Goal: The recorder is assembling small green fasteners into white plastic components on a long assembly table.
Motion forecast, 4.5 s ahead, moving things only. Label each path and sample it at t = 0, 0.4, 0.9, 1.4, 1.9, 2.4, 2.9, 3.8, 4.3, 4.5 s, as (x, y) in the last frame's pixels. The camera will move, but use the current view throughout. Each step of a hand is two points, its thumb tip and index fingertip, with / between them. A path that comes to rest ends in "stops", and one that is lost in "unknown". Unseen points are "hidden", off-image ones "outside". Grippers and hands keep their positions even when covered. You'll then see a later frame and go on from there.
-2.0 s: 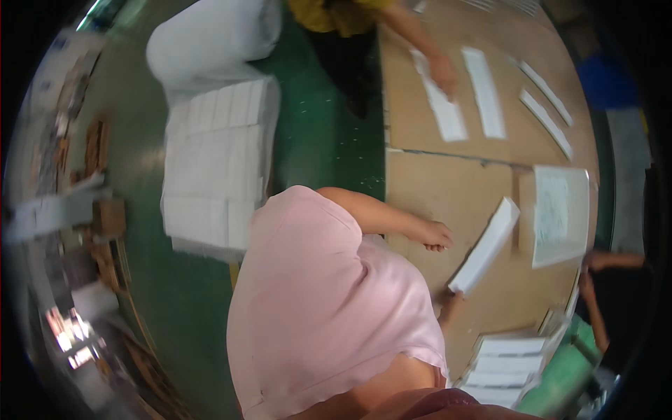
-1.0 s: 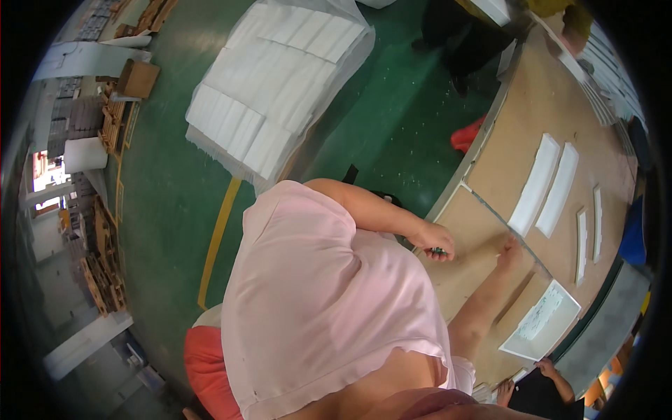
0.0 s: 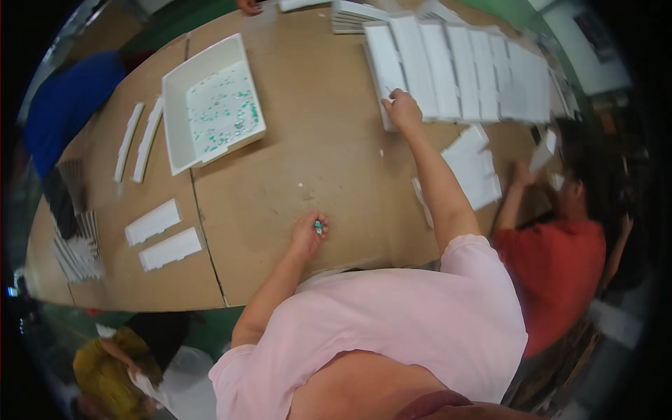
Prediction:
long white plastic panel: (386, 73) (396, 73) (337, 191) (275, 242) (280, 248) (300, 234) (306, 229) (297, 243) (278, 265) (263, 269)
handful of small green fasteners: (318, 226) hidden hidden hidden hidden (321, 202) (322, 210) (328, 215) (309, 253) (302, 270)
thin metal pick tool: hidden hidden hidden hidden hidden (345, 197) (345, 201) (344, 208) (332, 205) (245, 241)
left hand: (317, 213)/(320, 218) (304, 213)/(311, 218) (284, 197)/(296, 200) (289, 204)/(298, 203) (292, 228)/(297, 226) (334, 199)/(333, 202) (335, 204)/(334, 205) (341, 213)/(338, 214) (322, 227)/(325, 229) (299, 257)/(301, 259)
right hand: (388, 99)/(395, 99) (392, 69)/(400, 68) (391, 182)/(393, 177) (316, 213)/(314, 211) (346, 192)/(344, 188) (354, 199)/(351, 195) (355, 201)/(350, 198) (353, 211)/(345, 209) (341, 204)/(340, 201) (256, 242)/(252, 240)

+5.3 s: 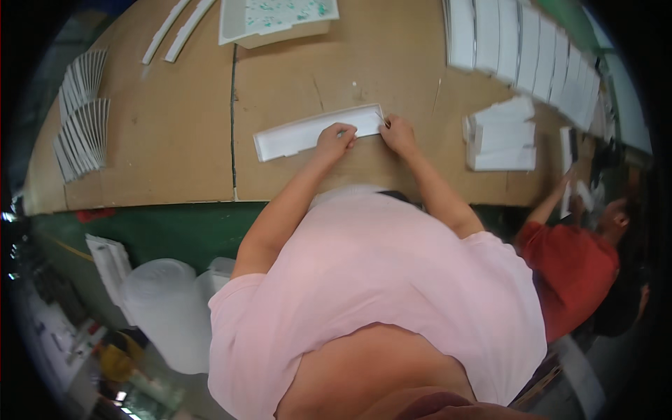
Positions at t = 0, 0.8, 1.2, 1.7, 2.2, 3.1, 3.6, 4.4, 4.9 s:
long white plastic panel: (318, 132) (303, 136) (305, 137) (307, 136) (279, 128) (202, 120) stops
long white plastic panel: (460, 31) (460, 31) (460, 31) (460, 31) (460, 31) (460, 13) (393, 85) (328, 134) (319, 134)
handful of small green fasteners: (340, 133) (342, 146) (343, 149) (344, 150) (343, 147) (340, 142) (319, 140) (363, 140) hidden
thin metal pick tool: (381, 119) (366, 152) (367, 154) hidden hidden hidden hidden (386, 148) (376, 147)
left hand: (354, 129)/(354, 133) (358, 147)/(356, 147) (359, 150)/(358, 150) (361, 153)/(360, 153) (320, 155)/(321, 156) (339, 136)/(341, 136) (316, 129)/(319, 133) (378, 143)/(375, 146) (373, 149)/(365, 151)
right hand: (385, 124)/(388, 125) (373, 154)/(371, 152) (377, 156)/(373, 154) (370, 157)/(369, 157) (333, 132)/(339, 129) (447, 30)/(449, 31) (399, 121)/(404, 116) (392, 153)/(391, 150) (378, 154)/(377, 153)

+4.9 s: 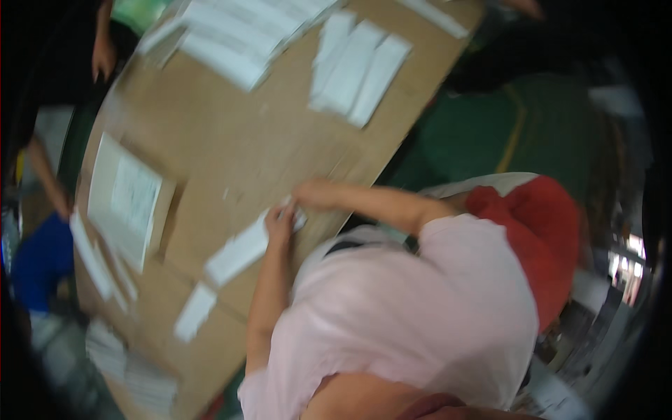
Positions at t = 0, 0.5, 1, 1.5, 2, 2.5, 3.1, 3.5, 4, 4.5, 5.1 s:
long white plastic panel: (250, 245) (247, 247) (249, 242) (254, 235) (252, 235) (253, 234) (256, 214) (251, 207) (247, 249) stops
handful of small green fasteners: hidden hidden hidden (290, 212) (282, 213) (257, 261) (233, 245) (258, 242) (272, 236) (280, 229) (279, 230)
thin metal pick tool: (294, 199) (290, 204) (299, 204) (309, 203) (303, 195) (313, 192) (286, 165) (267, 147) (300, 219) stops
left hand: (293, 204)/(292, 209) (292, 209)/(291, 209) (293, 212)/(289, 213) (302, 207)/(301, 208) (295, 207)/(293, 203) (261, 251)/(260, 247) (234, 235)/(233, 229) (249, 228)/(259, 228) (280, 231)/(282, 230) (290, 223)/(292, 224) (292, 225)/(292, 226)
right hand: (301, 201)/(300, 200) (295, 208)/(295, 205) (294, 204)/(297, 199) (317, 201)/(315, 199) (309, 194)/(310, 193) (312, 181)/(316, 188) (307, 247)/(313, 246) (269, 153)/(274, 146) (303, 216)/(306, 214) (307, 222)/(304, 218) (306, 223)/(302, 222)

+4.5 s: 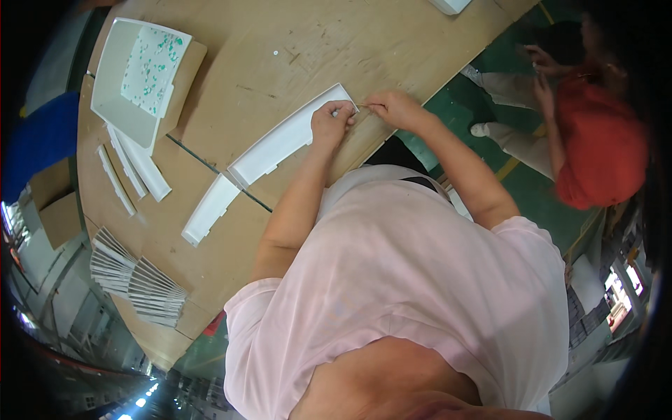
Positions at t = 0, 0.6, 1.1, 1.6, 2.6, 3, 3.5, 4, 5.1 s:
long white plastic panel: (291, 134) (288, 130) (296, 128) (324, 142) (205, 212) stops
long white plastic panel: outside outside outside outside outside outside (306, 80) (305, 97) (306, 95)
handful of small green fasteners: (335, 113) (334, 114) hidden hidden (299, 139) (307, 118) (300, 120) (349, 73) hidden
thin metal pick tool: (362, 105) (360, 108) hidden hidden hidden hidden hidden (379, 58) (395, 60)
left hand: (349, 107)/(351, 109) (351, 110)/(351, 111) (360, 101)/(356, 106) (328, 146)/(333, 148) (285, 132)/(294, 134) (294, 112)/(302, 114) (289, 104)/(298, 105) (363, 66)/(363, 69) (390, 64)/(386, 65)
right hand: (372, 107)/(367, 104) (370, 109)/(364, 108) (384, 89)/(379, 89) (372, 78)/(374, 71) outside outside (346, 86)/(344, 82) (388, 58)/(385, 56) (401, 52)/(402, 55)

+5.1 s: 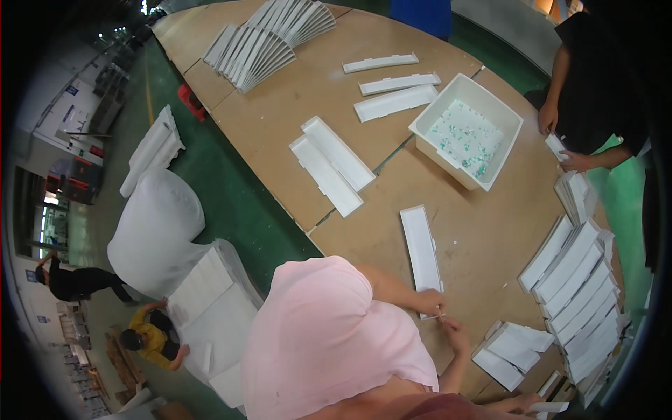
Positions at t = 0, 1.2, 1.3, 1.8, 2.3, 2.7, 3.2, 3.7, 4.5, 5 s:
long white plastic panel: (422, 257) (456, 249) (451, 245) (419, 236) (414, 233) (414, 232) (417, 237) (422, 235) (384, 152) (355, 132)
handful of small green fasteners: hidden hidden (430, 272) (421, 263) (411, 262) (414, 265) (416, 268) (387, 259) (336, 242) (352, 230)
thin metal pick tool: (440, 318) (476, 280) (479, 276) (460, 278) (438, 280) (420, 281) hidden hidden hidden hidden
left hand: (438, 315)/(437, 312) (441, 274)/(437, 278) (440, 270)/(439, 272) (426, 271)/(423, 270) (416, 272)/(413, 271) (418, 276)/(418, 274) (421, 280)/(419, 278) (415, 272)/(412, 272) (340, 231)/(341, 234) (356, 221)/(355, 223)
right hand: (446, 322)/(443, 323) (492, 273)/(491, 274) (477, 282)/(478, 282) (437, 292)/(436, 292) (419, 290)/(419, 288) (419, 291)/(418, 285) (417, 284)/(418, 283) (440, 285)/(441, 286) (424, 185)/(428, 189) (401, 175)/(405, 179)

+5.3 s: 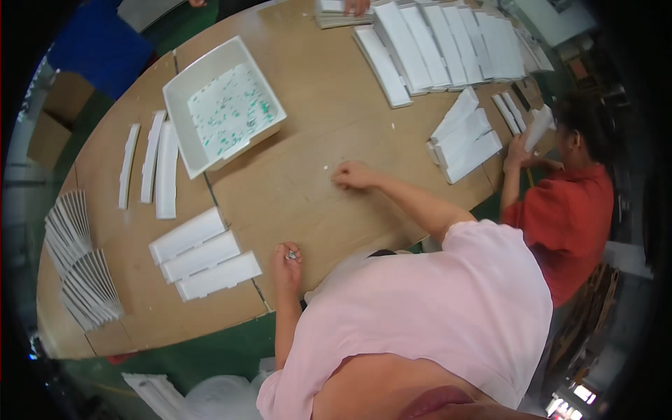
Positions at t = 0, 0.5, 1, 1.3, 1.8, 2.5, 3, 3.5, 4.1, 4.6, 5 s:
long white plastic panel: (382, 66) (384, 59) (380, 52) (378, 98) (337, 221) (337, 226) (340, 226) (348, 223) (339, 223) (331, 226) (348, 203)
handful of small green fasteners: (291, 254) (333, 208) hidden hidden hidden hidden hidden hidden hidden hidden hidden
left hand: (283, 245)/(288, 252) (322, 193)/(331, 203) (236, 108)/(234, 102) (242, 130)/(245, 114) (238, 121)/(233, 98) (322, 200)/(324, 204) (363, 216)/(361, 220) (363, 214)/(364, 214) (369, 218)/(368, 218) (374, 217)/(371, 219) (351, 202)/(352, 205)
right hand: (339, 177)/(340, 178) (383, 75)/(387, 72) (388, 67)/(390, 67) (394, 120)/(395, 118) (357, 234)/(358, 232) (374, 215)/(372, 208) (387, 224)/(384, 221) (385, 223)/(384, 221) (382, 220)/(377, 219) (378, 211)/(381, 211) (385, 238)/(387, 244)

